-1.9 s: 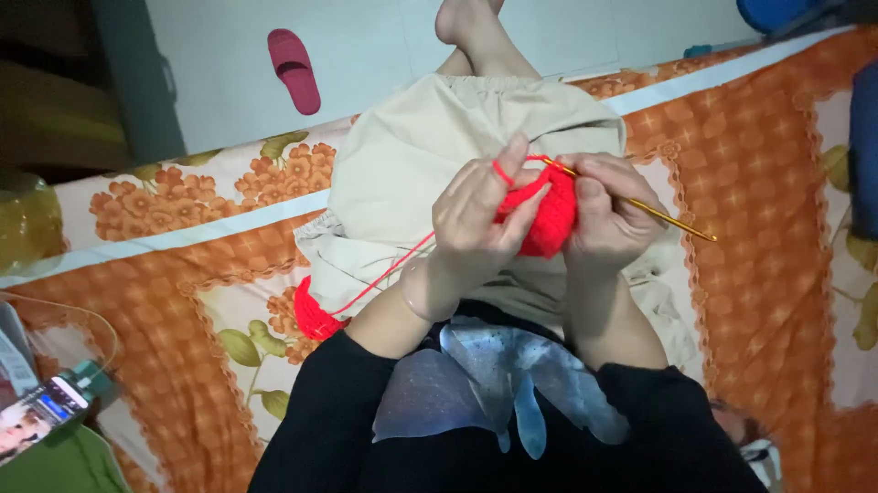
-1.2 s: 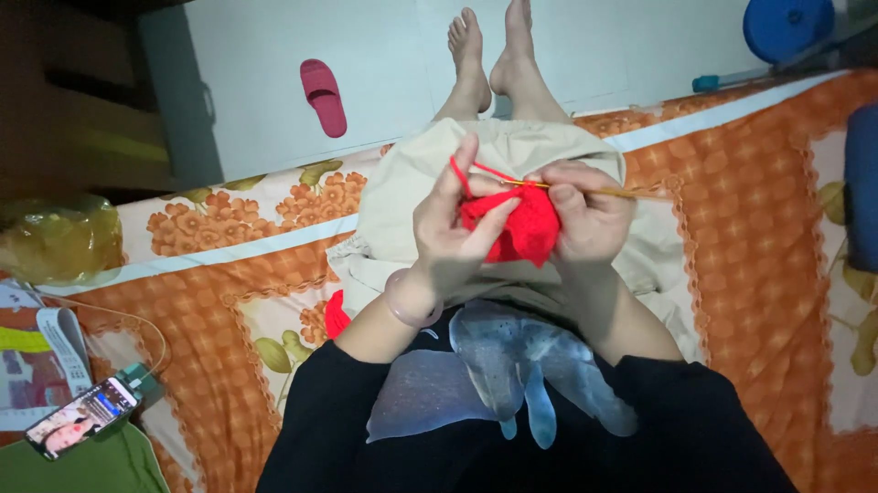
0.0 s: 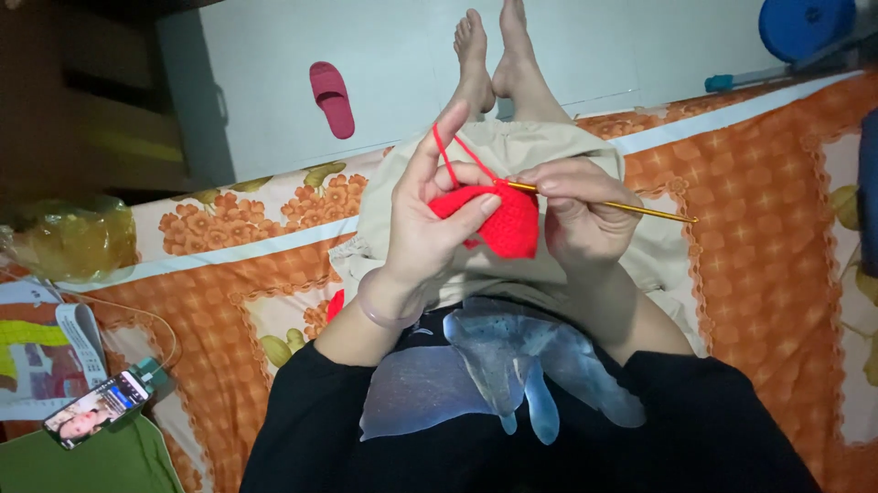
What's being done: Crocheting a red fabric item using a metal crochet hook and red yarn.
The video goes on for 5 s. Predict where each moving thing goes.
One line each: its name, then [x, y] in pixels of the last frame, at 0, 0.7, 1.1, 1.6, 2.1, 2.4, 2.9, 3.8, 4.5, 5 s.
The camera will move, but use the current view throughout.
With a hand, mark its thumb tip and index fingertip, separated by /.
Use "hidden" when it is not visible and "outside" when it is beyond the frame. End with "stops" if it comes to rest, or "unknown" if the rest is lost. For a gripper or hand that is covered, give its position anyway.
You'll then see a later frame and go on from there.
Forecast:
red crocheted fabric piece: [499, 219] [472, 233] [495, 222] [509, 216] [501, 216] [502, 219] [494, 217] [483, 217] [498, 221] [502, 216]
gold metal crochet hook: [598, 201] [596, 205] [599, 177] [581, 180] [589, 174] [597, 182] [561, 240] [584, 199] [560, 195] [568, 193]
left hand: [498, 198]/[451, 110] [478, 219]/[495, 130] [504, 206]/[492, 122] [506, 193]/[468, 127] [487, 186]/[467, 124] [488, 186]/[464, 124] [501, 196]/[456, 147] [479, 183]/[460, 137] [500, 187]/[463, 146] [488, 186]/[470, 150]
right hand: [556, 195]/[541, 190] [565, 202]/[545, 205] [569, 184]/[554, 193] [562, 178]/[544, 179] [571, 169]/[548, 175] [572, 179]/[551, 183] [513, 216]/[507, 202] [570, 200]/[550, 197] [525, 191]/[523, 188] [532, 184]/[532, 179]

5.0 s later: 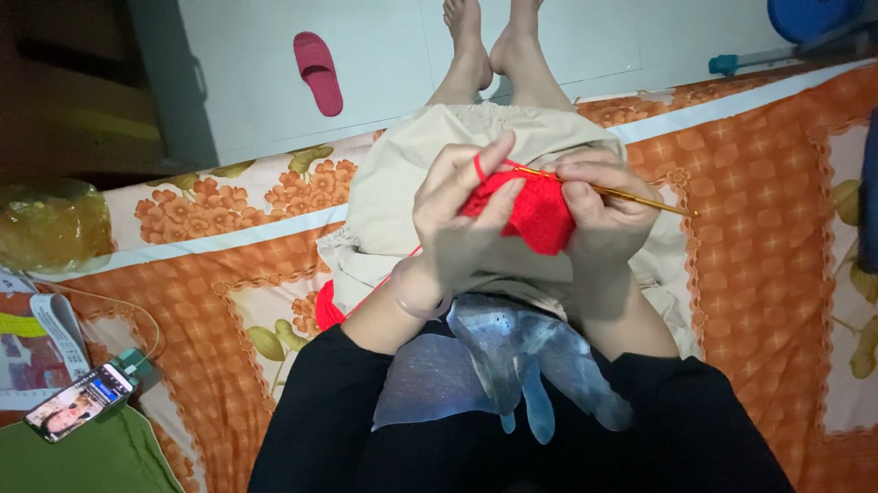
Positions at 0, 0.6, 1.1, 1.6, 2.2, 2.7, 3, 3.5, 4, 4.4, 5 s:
red crocheted fabric piece: [530, 211] [527, 205] [532, 213] [521, 218] [512, 216] [513, 215] [505, 219] [521, 204] [539, 205] [600, 218] [569, 214]
gold metal crochet hook: [601, 189] [584, 170] [606, 191] [632, 200] [633, 220] [625, 229] [629, 227] [619, 220] [619, 188] [732, 184] [662, 204]
left hand: [517, 178]/[502, 139] [522, 172]/[497, 114] [536, 190]/[520, 135] [525, 192]/[520, 140] [530, 195]/[529, 136] [529, 197]/[530, 138] [521, 201]/[534, 147] [543, 192]/[523, 128] [550, 208]/[542, 146] [517, 242]/[518, 248] [569, 190]/[532, 99]
right hand: [563, 177]/[562, 172] [566, 166]/[555, 157] [567, 185]/[562, 179] [579, 190]/[572, 192] [572, 201]/[568, 208] [567, 201]/[570, 217] [574, 200]/[572, 214] [577, 208]/[572, 202] [607, 184]/[584, 183] [692, 169]/[674, 176] [628, 186]/[610, 180]

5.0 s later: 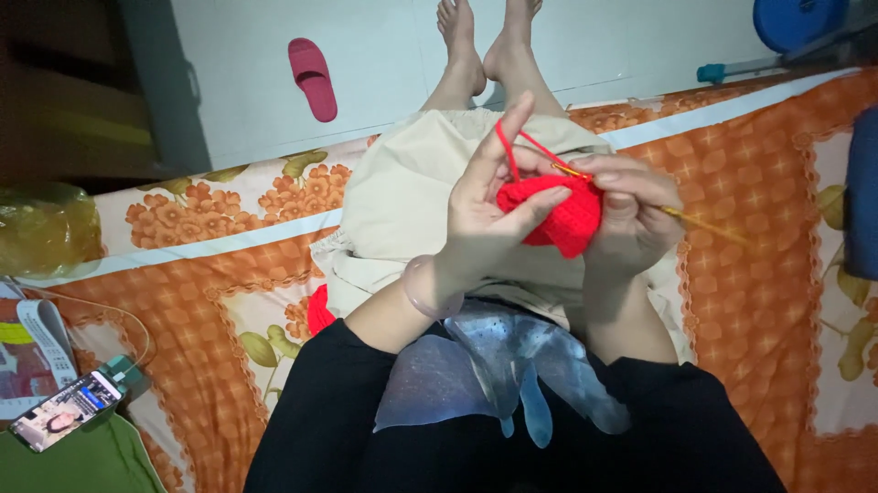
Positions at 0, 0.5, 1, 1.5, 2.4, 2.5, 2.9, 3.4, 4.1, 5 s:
red crocheted fabric piece: [560, 214] [545, 206] [544, 203] [531, 204] [518, 218] [517, 218] [532, 211] [534, 208] [526, 211] [544, 216]
gold metal crochet hook: [650, 204] [605, 160] [587, 153] [607, 193] [646, 207] [647, 199] [617, 182] [623, 169] [645, 172] [608, 162]
left hand: [560, 190]/[524, 102] [550, 171]/[494, 94] [547, 171]/[529, 145] [540, 177]/[492, 85] [528, 189]/[533, 108] [524, 191]/[538, 114] [542, 186]/[507, 107] [526, 173]/[507, 111] [522, 173]/[494, 108] [531, 182]/[511, 117]
right hand: [617, 186]/[600, 181] [603, 162]/[582, 156] [587, 152]/[565, 138] [576, 186]/[565, 176] [609, 200]/[592, 198] [612, 193]/[594, 194] [601, 179]/[580, 179] [614, 162]/[589, 167] [626, 172]/[597, 175] [608, 158]/[588, 162]

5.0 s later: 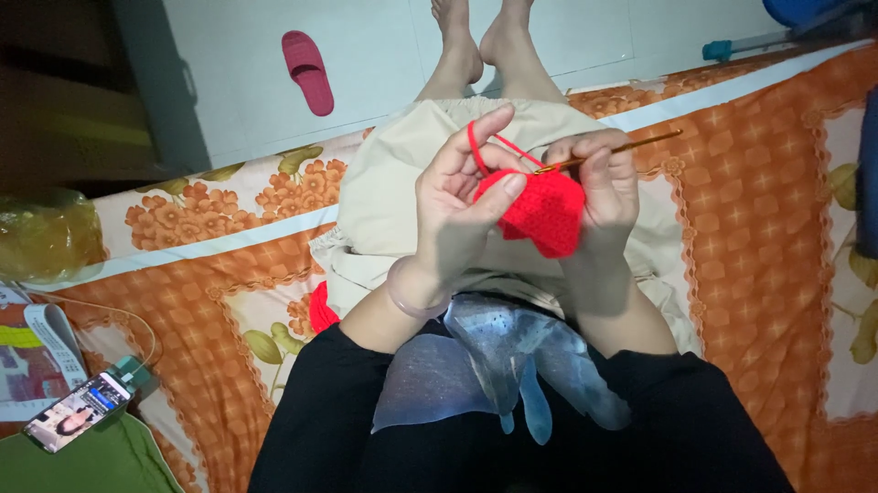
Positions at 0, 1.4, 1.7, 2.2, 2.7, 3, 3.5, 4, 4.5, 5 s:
red crocheted fabric piece: [538, 211] [528, 204] [538, 204] [530, 207] [539, 207] [540, 208] [549, 203] [554, 196] [553, 203] [548, 202]
gold metal crochet hook: [604, 152] [600, 241] [598, 215] [629, 215] [612, 174] [611, 188] [610, 183] [611, 149] [630, 177] [612, 160]
left hand: [523, 176]/[500, 109] [519, 177]/[481, 121] [528, 175]/[507, 121] [513, 169]/[498, 115] [536, 179]/[514, 122] [541, 182]/[519, 128] [545, 168]/[547, 153] [557, 196]/[562, 165] [548, 190]/[536, 130] [543, 166]/[507, 98]
right hand: [604, 148]/[583, 152] [558, 205]/[546, 193] [571, 207]/[560, 189] [596, 215]/[574, 198] [595, 172]/[577, 166] [576, 179]/[567, 166] [582, 157]/[576, 147] [609, 144]/[590, 132] [612, 166]/[596, 157] [612, 158]/[587, 151]

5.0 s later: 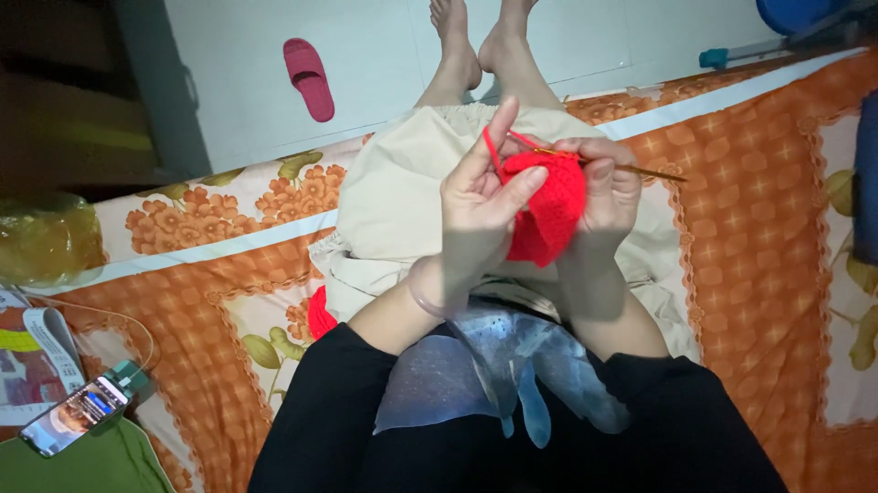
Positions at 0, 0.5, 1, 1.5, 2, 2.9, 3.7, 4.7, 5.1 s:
red crocheted fabric piece: [545, 205] [537, 204] [527, 204] [518, 209] [526, 206] [531, 206] [541, 205] [544, 198] [530, 202]
gold metal crochet hook: [608, 164] [610, 186] [619, 187] [640, 197] [628, 208] [627, 205] [617, 191] [595, 169] [592, 170]
left hand: [540, 170]/[503, 103] [541, 179]/[512, 98] [533, 174]/[501, 96] [524, 178]/[509, 100] [535, 179]/[496, 92] [534, 179]/[497, 89] [531, 178]/[502, 108] [543, 176]/[536, 145] [548, 181]/[499, 103]
right hand: [607, 162]/[583, 155] [587, 183]/[569, 177] [598, 185]/[579, 176] [606, 190]/[587, 185] [596, 197]/[579, 192] [599, 192]/[581, 183] [585, 180]/[583, 165] [583, 159]/[574, 141] [586, 165]/[573, 150]

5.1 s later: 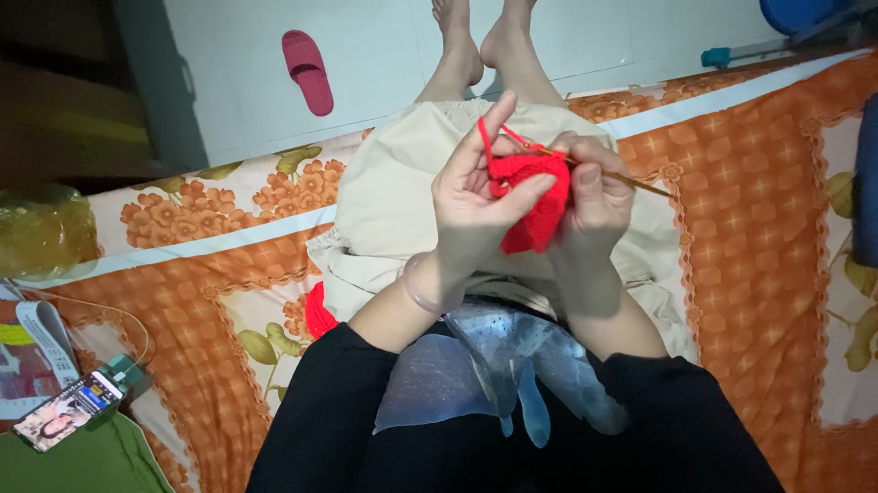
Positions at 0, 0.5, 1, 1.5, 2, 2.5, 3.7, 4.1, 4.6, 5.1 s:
red crocheted fabric piece: [535, 201] [528, 207] [516, 214] [518, 217] [539, 207] [540, 206] [533, 200] [543, 208] [528, 206] [535, 208]
gold metal crochet hook: [598, 170] [629, 194] [648, 203] [622, 175] [615, 179] [622, 159] [590, 222] [615, 201] [637, 200] [618, 173]
left hand: [554, 180]/[506, 100] [534, 173]/[513, 98] [528, 186]/[540, 112] [527, 199]/[554, 136] [543, 181]/[514, 120] [524, 169]/[517, 123] [528, 173]/[505, 127] [527, 170]/[513, 122] [519, 166]/[511, 126] [541, 172]/[527, 133]
right hand: [592, 164]/[579, 149] [596, 189]/[589, 176] [616, 200]/[604, 175] [635, 167]/[604, 171] [592, 174]/[571, 167] [620, 152]/[594, 158] [556, 199]/[548, 178] [593, 199]/[575, 175] [613, 194]/[587, 184] [605, 171]/[581, 168]

